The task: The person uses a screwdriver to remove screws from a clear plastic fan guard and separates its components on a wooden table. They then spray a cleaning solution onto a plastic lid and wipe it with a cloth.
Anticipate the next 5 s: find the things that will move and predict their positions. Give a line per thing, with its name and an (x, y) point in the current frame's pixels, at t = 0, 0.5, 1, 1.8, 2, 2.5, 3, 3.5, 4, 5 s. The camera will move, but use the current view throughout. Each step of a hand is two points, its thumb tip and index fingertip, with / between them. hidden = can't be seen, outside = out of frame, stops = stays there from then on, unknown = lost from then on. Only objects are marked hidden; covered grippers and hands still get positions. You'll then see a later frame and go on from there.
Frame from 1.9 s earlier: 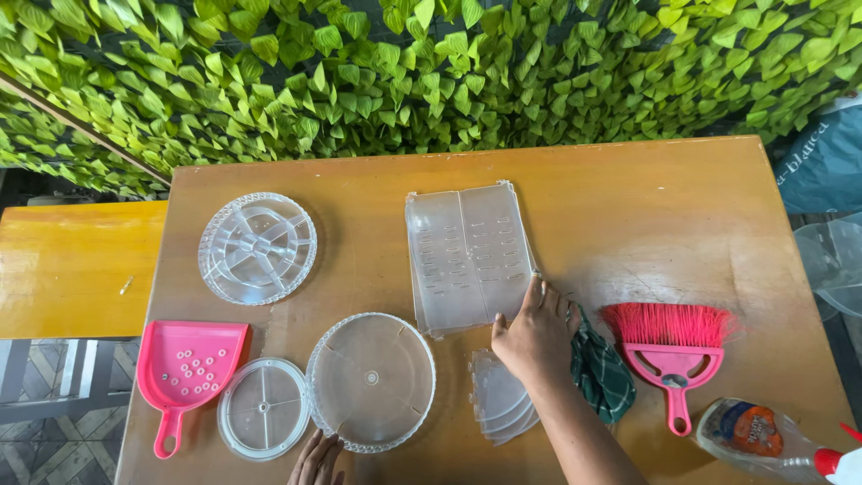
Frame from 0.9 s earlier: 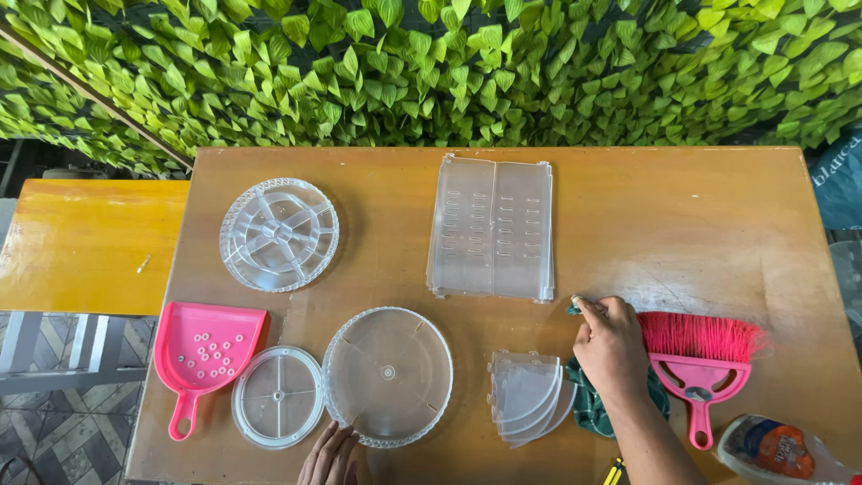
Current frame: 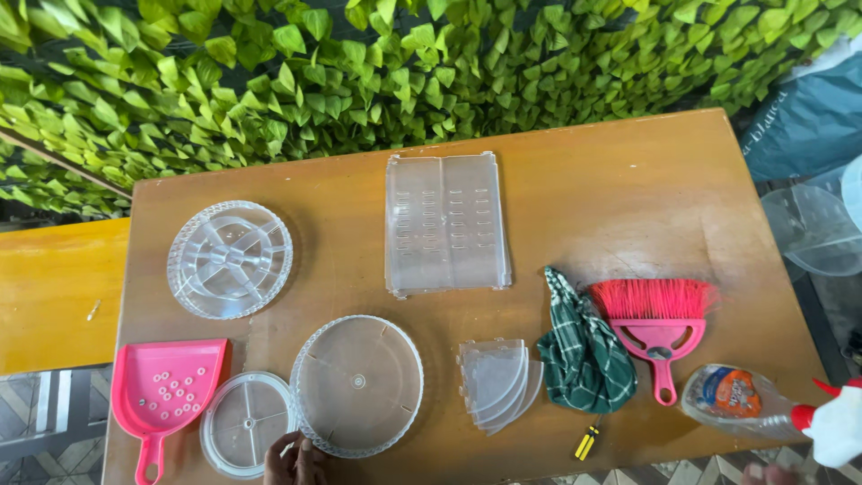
spray bottle with red and white trigger: (757, 404) (763, 406) outside (401, 469) (388, 471) outside (772, 478) (713, 459) (673, 457) (673, 457)
left hand: (306, 439)/(293, 432) (327, 418)/(316, 408) (361, 419)/(315, 375) (330, 414)/(309, 369) (327, 414)/(312, 374) (330, 414)/(319, 381) (332, 408)/(325, 380) (332, 407)/(322, 382) (335, 404)/(321, 376) (343, 410)/(321, 384)
right hand: (717, 444)/(769, 434) (775, 387)/(808, 376) outside/(614, 439) (401, 474)/(396, 450) (391, 473)/(385, 451) (684, 461)/(678, 440) (779, 428)/(819, 415) (719, 408)/(744, 385) (675, 439)/(722, 422) (587, 406)/(600, 399)

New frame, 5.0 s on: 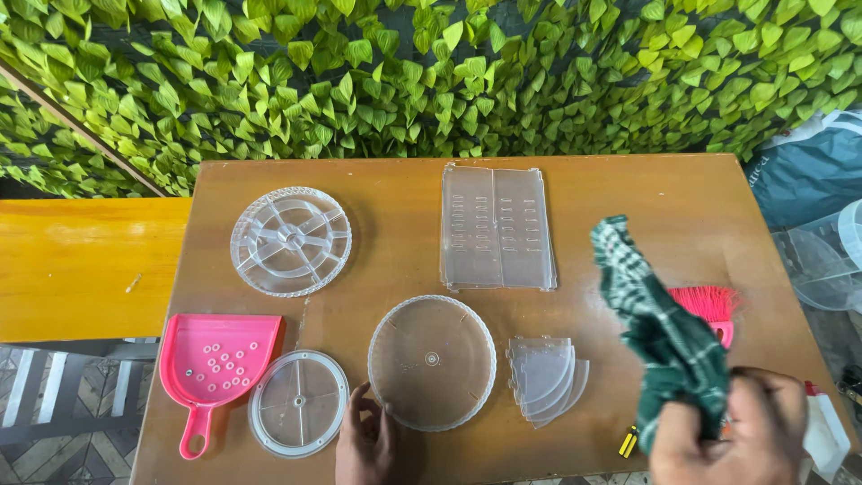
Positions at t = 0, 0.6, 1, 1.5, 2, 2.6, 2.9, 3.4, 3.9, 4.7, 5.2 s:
green checked cloth: (667, 344) (445, 326) (400, 366) (399, 364) (451, 312) (401, 392) (403, 323) (413, 378) (397, 359) (472, 341) (449, 353)
round clear plastic tray with scalloped rim: (432, 361) (433, 362) (436, 356) (444, 359) (440, 365) (439, 363) (438, 361) (443, 364) (443, 358) (447, 358) (435, 379)
left hand: (392, 410)/(368, 384) (414, 432)/(384, 393) (404, 429)/(358, 388) (417, 434)/(374, 390) (417, 433)/(394, 397) (408, 431)/(376, 392) (415, 433)/(383, 392) (419, 434)/(385, 393) (418, 427)/(369, 391) (415, 432)/(391, 391) (398, 428)/(364, 384)
right hand: (674, 384)/(686, 378) (426, 355)/(444, 320) (395, 403)/(400, 391) (402, 387)/(404, 377) (459, 333)/(461, 322) (413, 414)/(412, 400) (412, 342)/(413, 330) (430, 395)/(432, 379) (401, 389)/(400, 380) (461, 381)/(472, 359) (447, 383)/(477, 340)

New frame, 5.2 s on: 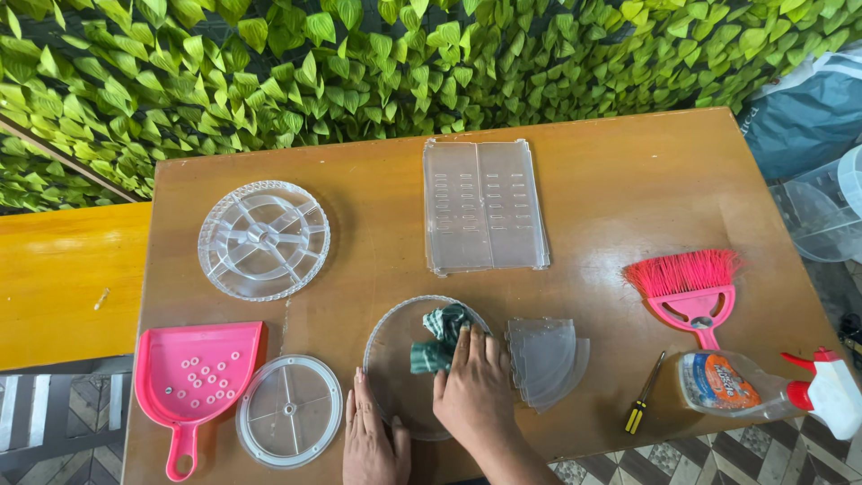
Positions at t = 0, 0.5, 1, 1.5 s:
green checked cloth: (443, 338) (375, 366) (393, 410) (458, 394)
round clear plastic tray with scalloped rim: (430, 366) (434, 364) (431, 366) (447, 369)
left hand: (395, 420)/(355, 379) (404, 417)/(370, 374) (411, 428)/(349, 384) (439, 442)/(388, 380)
right hand: (442, 372)/(470, 325) (391, 389)/(391, 369) (415, 431)/(409, 415) (480, 416)/(475, 395)

